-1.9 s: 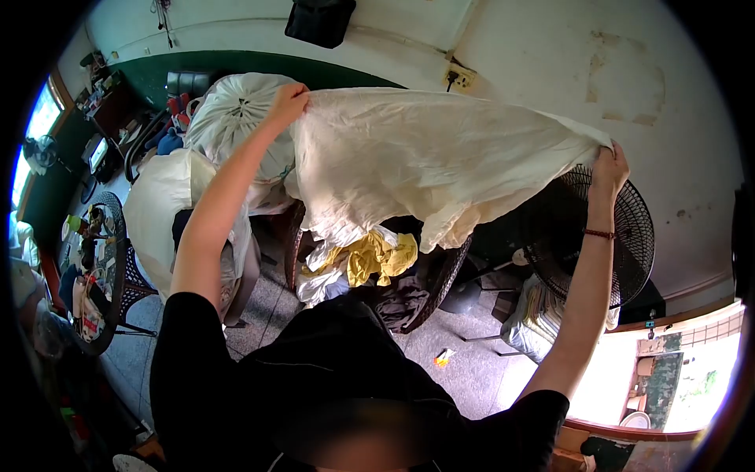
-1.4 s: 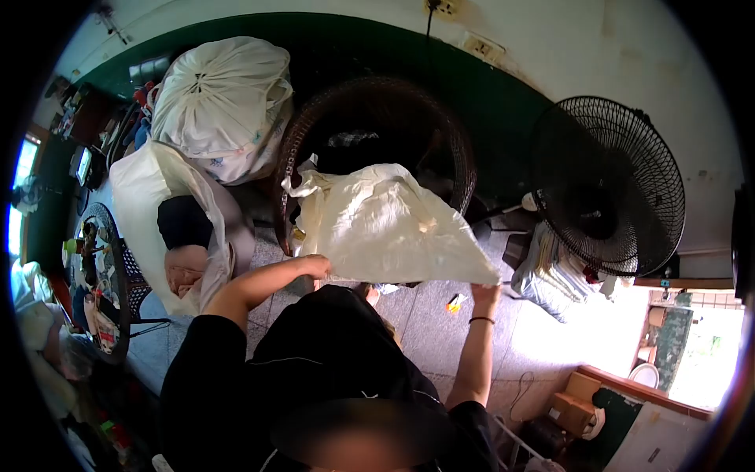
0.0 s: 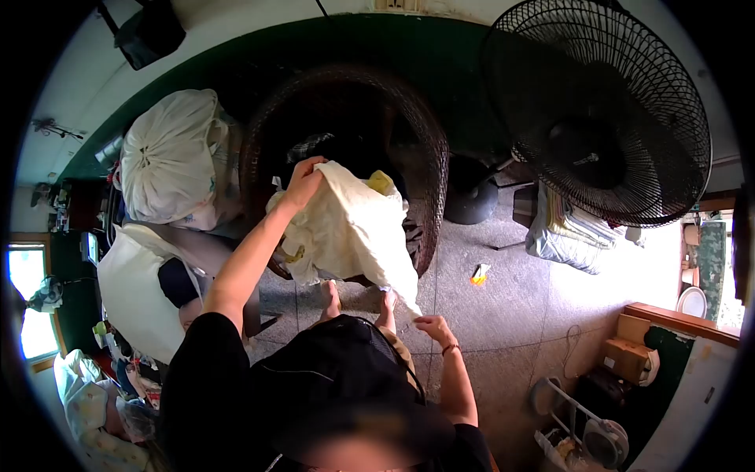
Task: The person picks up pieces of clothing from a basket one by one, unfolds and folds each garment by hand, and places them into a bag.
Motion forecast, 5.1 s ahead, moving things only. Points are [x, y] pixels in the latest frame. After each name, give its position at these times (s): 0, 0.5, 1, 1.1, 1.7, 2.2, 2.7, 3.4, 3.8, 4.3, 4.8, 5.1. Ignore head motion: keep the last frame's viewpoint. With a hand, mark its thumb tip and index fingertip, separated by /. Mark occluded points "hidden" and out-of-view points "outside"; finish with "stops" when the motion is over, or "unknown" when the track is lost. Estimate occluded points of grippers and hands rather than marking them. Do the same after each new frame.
cream-white garment: [352, 230] [270, 239] [216, 262] [206, 263] [179, 251] [167, 228] [194, 202] [216, 202] [211, 249] [272, 292] [284, 301] [279, 250]
left hand: [323, 168]/[332, 166] [203, 196]/[216, 181] [111, 211]/[121, 196] [96, 216]/[109, 205] [58, 247]/[78, 226] [67, 216]/[73, 206] [88, 212]/[81, 225] [112, 167]/[115, 162] [153, 121]/[166, 90] [211, 208]/[226, 155] [260, 251]/[260, 244] [178, 212]/[192, 212]
right hand: [420, 323]/[418, 319] [354, 189]/[362, 175] [292, 243]/[291, 243] [295, 240]/[296, 239] [298, 162]/[292, 158] [373, 125]/[357, 105] [465, 17]/[450, 14] [396, 84]/[405, 64] [211, 266]/[220, 234] [257, 179]/[248, 181] [324, 244]/[323, 232] [406, 224]/[409, 210]

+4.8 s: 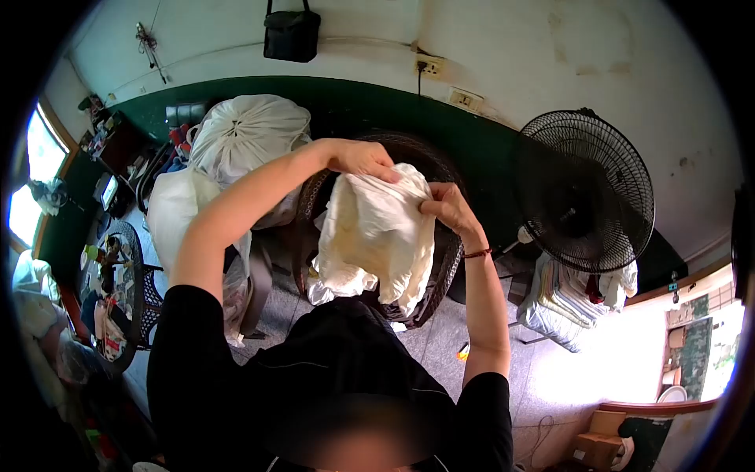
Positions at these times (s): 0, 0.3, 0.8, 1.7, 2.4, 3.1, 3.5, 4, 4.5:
cream-white garment: [377, 234] [377, 209] [377, 209] [365, 227] [377, 203] [381, 284] [375, 284] [368, 280] [374, 269]
left hand: [398, 182]/[386, 188] [355, 141]/[351, 151] [321, 131]/[328, 135] [315, 155]/[316, 159] [332, 110]/[334, 113] [344, 278]/[339, 280] [342, 294]/[343, 291] [335, 279]/[329, 266] [331, 235]/[335, 242]
right hand: [421, 203]/[418, 201] [451, 231]/[453, 226] [483, 230]/[476, 218] [474, 251]/[476, 251] [474, 214]/[464, 210] [441, 332]/[448, 337] [429, 319]/[432, 321] [399, 282]/[411, 276] [451, 292]/[446, 296]

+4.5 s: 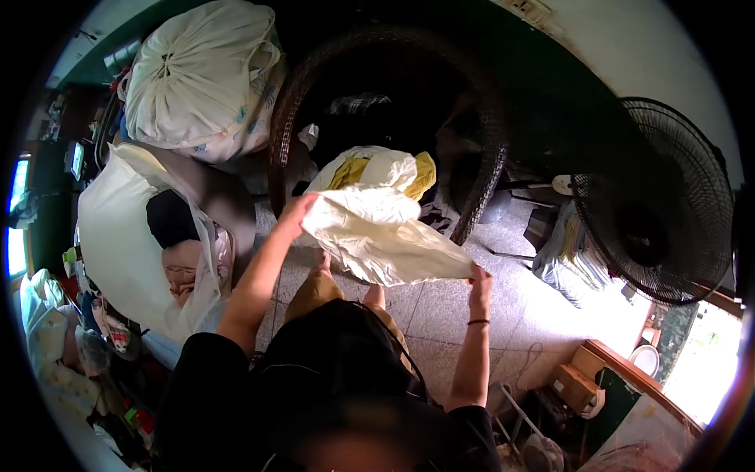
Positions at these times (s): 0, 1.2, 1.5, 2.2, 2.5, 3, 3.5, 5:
cream-white garment: [380, 236] [390, 232] [397, 236] [421, 238] [397, 454] [377, 361] [370, 353] [415, 397]
left hand: [317, 194]/[324, 198] [300, 172]/[303, 179] [307, 125]/[310, 127] [232, 125]/[241, 121] [286, 201]/[275, 195] [408, 273]/[402, 267] [390, 201]/[396, 189] [494, 374]/[540, 361]
right hand: [474, 264]/[467, 266] [468, 291]/[463, 286] [508, 266]/[504, 259] [562, 339]/[568, 336] outside outside outside [499, 349]/[508, 352]

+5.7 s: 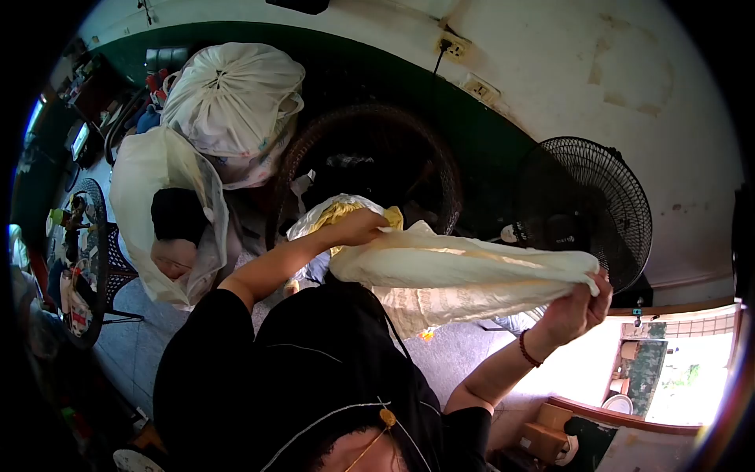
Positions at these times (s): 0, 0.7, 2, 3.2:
cream-white garment: [454, 277] [412, 339] [414, 359] [445, 267]
left hand: [379, 237]/[386, 230] [348, 211]/[354, 201] [344, 290]/[364, 274] [507, 243]/[510, 240]
right hand: [579, 281]/[589, 278] [495, 433]/[492, 435] [490, 469]/[489, 469] [428, 301]/[432, 294]

